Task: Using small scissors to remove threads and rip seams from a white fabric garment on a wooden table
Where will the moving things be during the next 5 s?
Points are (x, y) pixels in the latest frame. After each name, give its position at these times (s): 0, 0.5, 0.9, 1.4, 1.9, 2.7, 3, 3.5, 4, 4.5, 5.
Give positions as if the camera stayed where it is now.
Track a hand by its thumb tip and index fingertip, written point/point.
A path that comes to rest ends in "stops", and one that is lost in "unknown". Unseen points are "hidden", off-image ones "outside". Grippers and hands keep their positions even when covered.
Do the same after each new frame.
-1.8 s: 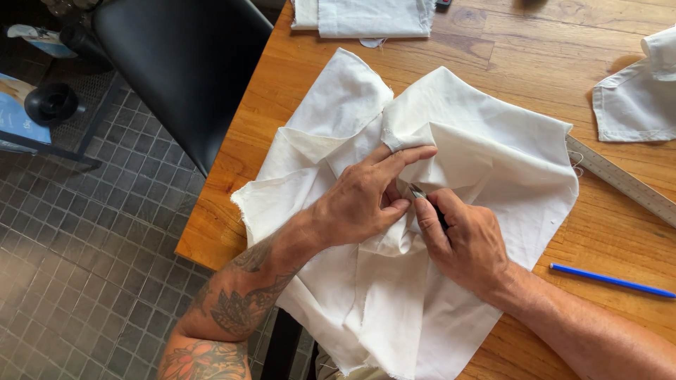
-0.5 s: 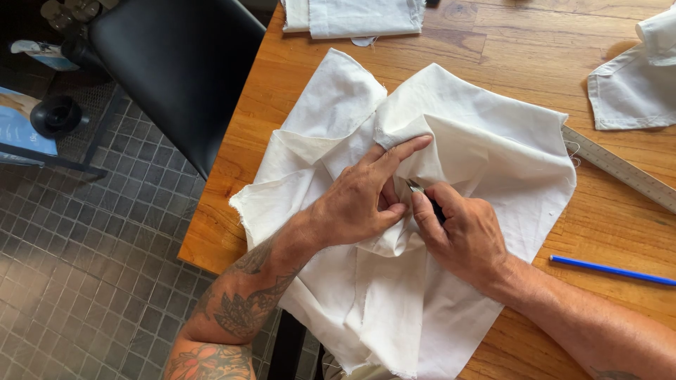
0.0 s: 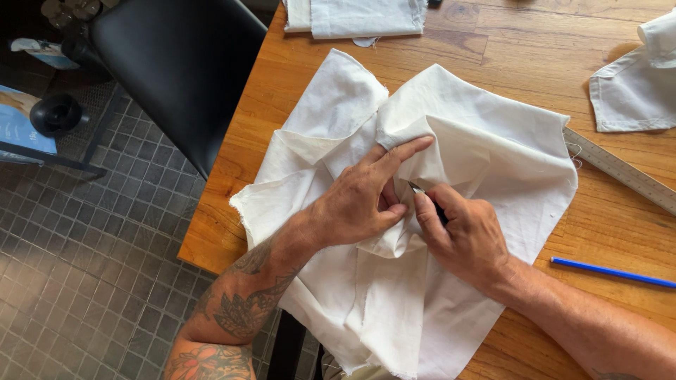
white fabric garment: (406, 209) (408, 224) (410, 229) (399, 231) (402, 250) (419, 253) (422, 250) (417, 245) (415, 234) (423, 227) (422, 228)
small dark-handled thread snips: (426, 198) (537, 169) (473, 189) (580, 166) (533, 248) (521, 225) (533, 238) (521, 204) (442, 253) (438, 251) (438, 245)
left hand: (399, 207)/(427, 141) (407, 235)/(477, 183) (437, 229)/(446, 233) (333, 137)/(338, 135) (320, 306)/(320, 245) (462, 287)/(430, 271) (465, 263)/(438, 249) (452, 255)/(419, 245) (435, 231)/(413, 224) (431, 234)/(402, 225) (432, 238)/(414, 229)
right hand: (422, 201)/(433, 214) (485, 168)/(510, 148) (499, 204)/(454, 186) (581, 156)/(591, 159) (516, 254)/(537, 247) (494, 226)/(514, 231) (491, 283)/(518, 242) (472, 204)/(507, 210) (450, 243)/(463, 281) (436, 258)/(461, 284) (441, 245)/(469, 282)

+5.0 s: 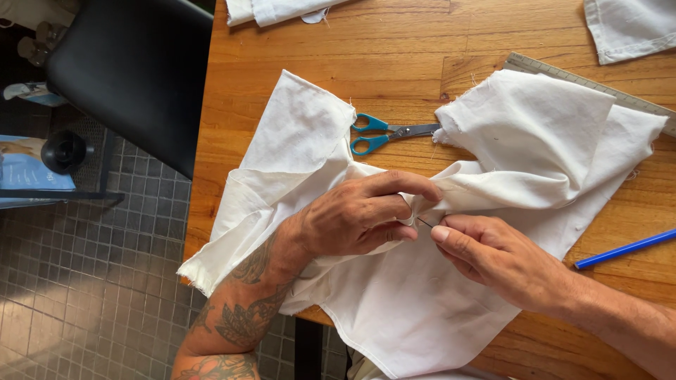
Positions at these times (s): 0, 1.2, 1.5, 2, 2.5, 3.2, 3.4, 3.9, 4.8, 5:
white fabric garment: (401, 224) (388, 219) (372, 228) (369, 227) (368, 227) (370, 226) (369, 227) (369, 231) (396, 212) (394, 213)
small dark-handled thread snips: (433, 228) (447, 225) (445, 220) (446, 220) (444, 221) (440, 222) (439, 225) (442, 222) (533, 175) (533, 168)
left hand: (411, 236)/(396, 224) (407, 241)/(395, 225) (396, 253)/(399, 235) (412, 249)/(393, 239) (404, 240)/(380, 243) (403, 245)/(384, 248) (402, 244)/(386, 251) (402, 250)/(388, 255) (444, 254)/(417, 252) (452, 258)/(423, 256)
right hand: (436, 228)/(472, 263) (445, 225)/(475, 252) (446, 223)/(477, 252) (445, 223)/(478, 250) (447, 226)/(477, 251) (439, 225)/(476, 251) (436, 228)/(475, 254) (441, 224)/(479, 251) (494, 172)/(515, 181) (474, 175)/(528, 192)

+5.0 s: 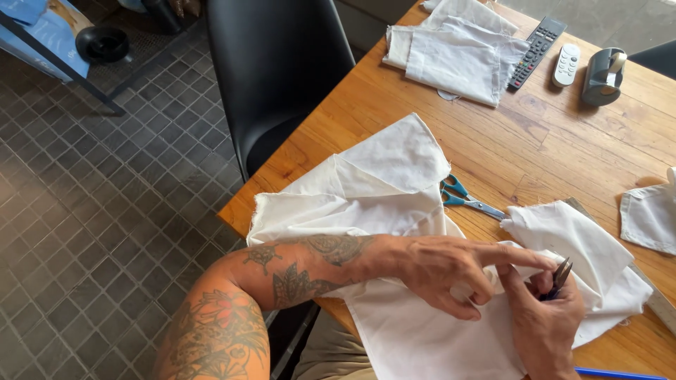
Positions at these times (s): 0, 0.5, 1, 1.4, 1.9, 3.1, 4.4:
white fabric garment: (438, 259) (439, 264) (437, 255) (434, 260) (433, 257) (455, 262) (457, 265)
small dark-handled thread snips: (559, 280) (587, 302) (575, 294) (571, 285) (571, 282) (482, 285) (478, 283)
left hand: (485, 312)/(458, 300) (472, 268)/(489, 250) (381, 167)/(391, 141) (477, 306)/(475, 258) (499, 281)/(480, 273) (483, 274)/(458, 264) (480, 279)/(456, 274)
right hand: (508, 265)/(548, 295) (550, 272)/(562, 278) (539, 272)/(560, 296) (538, 267)/(544, 280) (556, 262)/(544, 275) (483, 280)/(489, 324) (480, 281)/(487, 324)

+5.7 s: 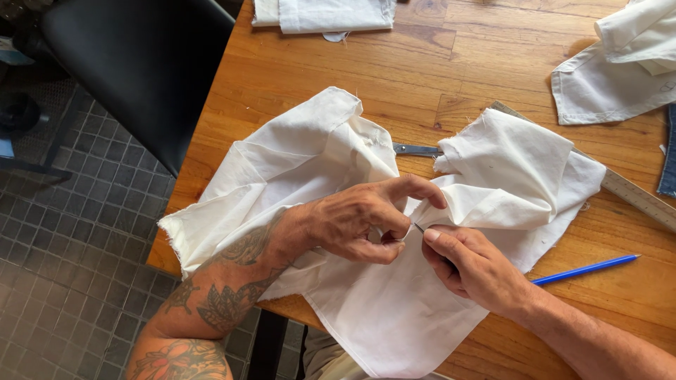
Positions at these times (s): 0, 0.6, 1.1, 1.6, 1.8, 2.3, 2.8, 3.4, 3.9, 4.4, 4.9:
small dark-handled thread snips: (425, 232) (424, 231) (424, 231) (427, 232) (426, 234) (424, 235) (424, 232) (443, 226) (415, 249) (429, 244) (465, 200)
left hand: (401, 240)/(378, 244) (400, 239)/(378, 242) (400, 239)/(380, 244) (390, 245)/(373, 245) (389, 248)/(375, 246) (384, 243)/(371, 243) (388, 249)/(373, 248) (402, 243)/(395, 247) (460, 193)/(458, 133) (490, 55)/(513, 21) (381, 176)/(367, 174)
right hand: (427, 230)/(446, 267) (425, 231)/(448, 266) (425, 229)/(448, 264) (428, 230)/(450, 264) (427, 231)/(448, 266) (424, 232)/(450, 269) (424, 230)/(447, 263) (412, 228)/(414, 227) (395, 249)/(401, 242) (416, 245)/(422, 239) (472, 202)/(452, 182)

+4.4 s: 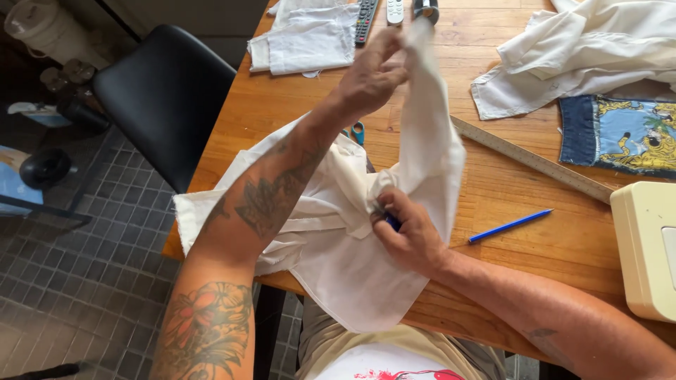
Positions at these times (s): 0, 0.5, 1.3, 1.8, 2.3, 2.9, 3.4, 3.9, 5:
white fabric garment: (349, 206) (345, 208) (329, 213) (330, 209) (355, 213) (348, 216) (356, 209) (358, 204) (365, 186)
small dark-handled thread snips: (388, 217) (401, 169) (426, 192) (438, 162) (471, 157) (461, 183) (449, 154) (445, 153) (381, 211)
left hand: (410, 72)/(418, 48) (343, 164)/(334, 165) (188, 171)/(182, 154) (357, 149)/(347, 150) (358, 178)/(331, 192) (358, 226)/(333, 236) (365, 200)/(346, 202) (364, 185)/(355, 202) (360, 196)/(351, 201)
right hand: (377, 219)/(381, 213) (407, 171)/(389, 156) (418, 201)/(421, 190) (417, 177)/(437, 164) (482, 165)/(472, 150) (446, 194)/(467, 194) (438, 150)/(438, 159) (429, 147)/(447, 129) (388, 209)/(400, 239)

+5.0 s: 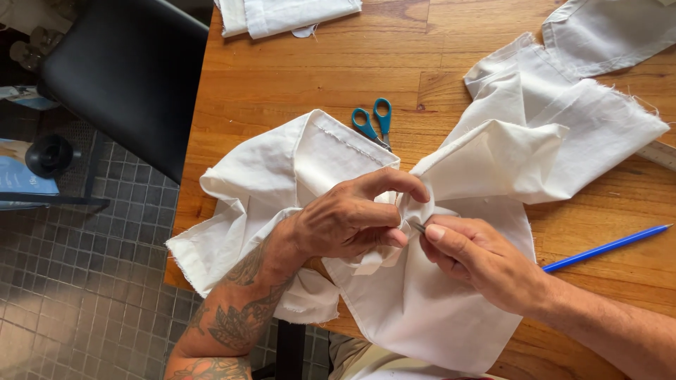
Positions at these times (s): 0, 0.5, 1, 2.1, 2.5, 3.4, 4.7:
white fabric garment: (401, 216) (404, 220) (405, 220) (401, 225) (402, 224) (398, 223) (398, 201)
small dark-handled thread snips: (420, 228) (420, 229) (417, 231) (418, 233) (416, 234) (466, 244) (621, 76)
left hand: (397, 243)/(382, 232) (398, 247)/(385, 235) (400, 248)/(383, 237) (397, 257)/(381, 244) (398, 258)/(383, 246) (401, 255)/(379, 252) (269, 181)/(257, 170)
right hand: (430, 227)/(447, 263) (424, 225)/(448, 262) (420, 230)/(447, 261) (420, 230)/(449, 263) (416, 233)/(449, 264) (426, 236)/(439, 241) (624, 61)/(633, 59)

